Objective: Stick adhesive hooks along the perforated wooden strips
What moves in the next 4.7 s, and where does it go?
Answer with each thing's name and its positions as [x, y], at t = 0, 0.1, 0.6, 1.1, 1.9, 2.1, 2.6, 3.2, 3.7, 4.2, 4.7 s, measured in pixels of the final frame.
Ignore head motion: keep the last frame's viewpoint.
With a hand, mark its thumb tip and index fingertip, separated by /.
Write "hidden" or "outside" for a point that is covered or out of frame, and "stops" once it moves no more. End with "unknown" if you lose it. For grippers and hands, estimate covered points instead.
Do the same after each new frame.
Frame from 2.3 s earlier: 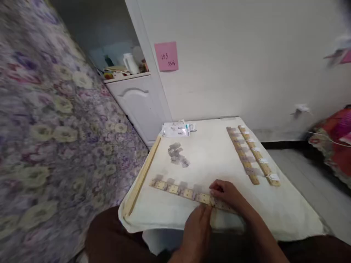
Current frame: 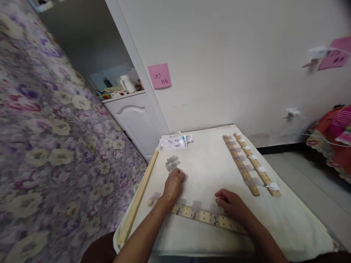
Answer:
clear adhesive hook: [183, 176] [184, 176] [193, 177] [214, 196] [238, 227] [236, 221] [235, 221] [236, 221] stops
left hand: [181, 179]/[185, 178] [182, 178]/[186, 179] [193, 176]/[194, 177] [212, 194]/[214, 191] [233, 249]/[236, 240] [236, 262]/[243, 259] [230, 255]/[236, 235] [229, 254]/[237, 230] [229, 249]/[237, 230] stops
right hand: [218, 201]/[217, 199] [218, 201]/[217, 199] [219, 194]/[217, 192] [218, 205]/[220, 205] [235, 214]/[234, 213] [236, 211]/[234, 212] [235, 210]/[233, 211] [235, 210]/[233, 210] [235, 216]/[233, 210] [236, 219]/[233, 210] [240, 206]/[238, 206]

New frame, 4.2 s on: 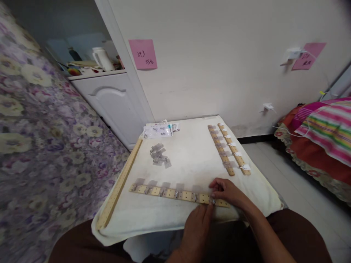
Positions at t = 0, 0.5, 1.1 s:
right hand: [213, 196]/[211, 189] [217, 185]/[215, 185] [222, 210]/[220, 199]

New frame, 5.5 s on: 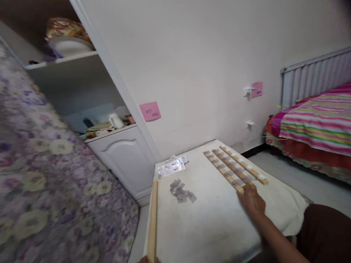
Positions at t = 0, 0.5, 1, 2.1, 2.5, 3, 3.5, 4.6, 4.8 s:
perforated wooden strip with row of hooks: [223, 169] [225, 172] [223, 177] stops
perforated wooden strip: hidden hidden [219, 240] [217, 233] [217, 235] [216, 235] [217, 236] [214, 239] [213, 239]
clear adhesive hook: [192, 198] [192, 198] [192, 198] [192, 198] [192, 198] [191, 199] [184, 208] [165, 260] [165, 261]
right hand: [241, 191]/[244, 191] [247, 194]/[246, 190] [259, 203]/[253, 201] [258, 208]/[260, 204] [200, 201]/[201, 201] [197, 202]/[198, 200] [188, 204]/[189, 204] [164, 248]/[162, 251] [164, 249]/[162, 251]

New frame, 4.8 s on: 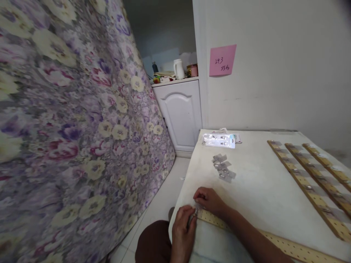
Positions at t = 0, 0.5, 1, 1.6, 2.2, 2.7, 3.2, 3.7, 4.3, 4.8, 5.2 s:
perforated wooden strip: [263, 238] [264, 238] [265, 238] [264, 236] [262, 235] [259, 235] [262, 236] [265, 237] [253, 236] stops
clear adhesive hook: hidden hidden hidden hidden [225, 171] [228, 171] [229, 172] [231, 174] [213, 209] [214, 214] [213, 216]
left hand: [195, 217]/[197, 212] [195, 217]/[197, 212] [196, 217]/[197, 212] [195, 216]/[197, 214] [189, 214]/[191, 207] [189, 213]/[191, 206] [189, 214]/[192, 207] [188, 215]/[191, 208] [191, 231]/[193, 222] [209, 243]/[214, 226] [207, 244]/[214, 228]
right hand: [198, 201]/[196, 201] [199, 209]/[196, 201] [199, 210]/[196, 201] [199, 209]/[196, 200] [228, 177]/[226, 177] [231, 173]/[231, 172] [233, 175]/[234, 174] [236, 168]/[236, 171] [215, 210]/[211, 208] [215, 212]/[211, 208] [215, 216]/[211, 208]

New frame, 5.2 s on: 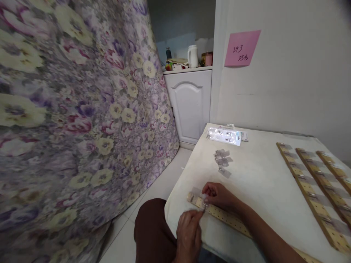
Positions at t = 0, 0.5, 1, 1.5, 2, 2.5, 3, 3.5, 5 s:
perforated wooden strip: [240, 227] [240, 227] [240, 227] [240, 227] [240, 227] [240, 227] [240, 227] [240, 227] [254, 228]
clear adhesive hook: [205, 203] [205, 202] [205, 202] [204, 202] [204, 202] [205, 202] [205, 202] [204, 201] [199, 184]
right hand: [206, 203]/[204, 196] [206, 199]/[205, 193] [206, 199]/[206, 194] [207, 200]/[205, 195] [207, 204]/[206, 196] [208, 203]/[206, 195] [208, 204]/[206, 195] [208, 204]/[206, 194] [225, 211]/[226, 205]

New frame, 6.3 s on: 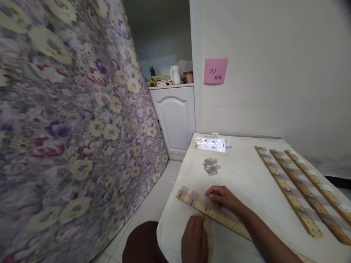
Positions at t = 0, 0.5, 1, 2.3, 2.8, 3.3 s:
clear adhesive hook: [208, 201] [205, 205] stops
left hand: [201, 228]/[207, 222] [201, 232]/[204, 214] stops
right hand: [209, 196]/[208, 197] [207, 200]/[203, 202] [206, 199]/[203, 201] [206, 198]/[202, 200] [206, 198]/[202, 199] [204, 204]/[202, 200]

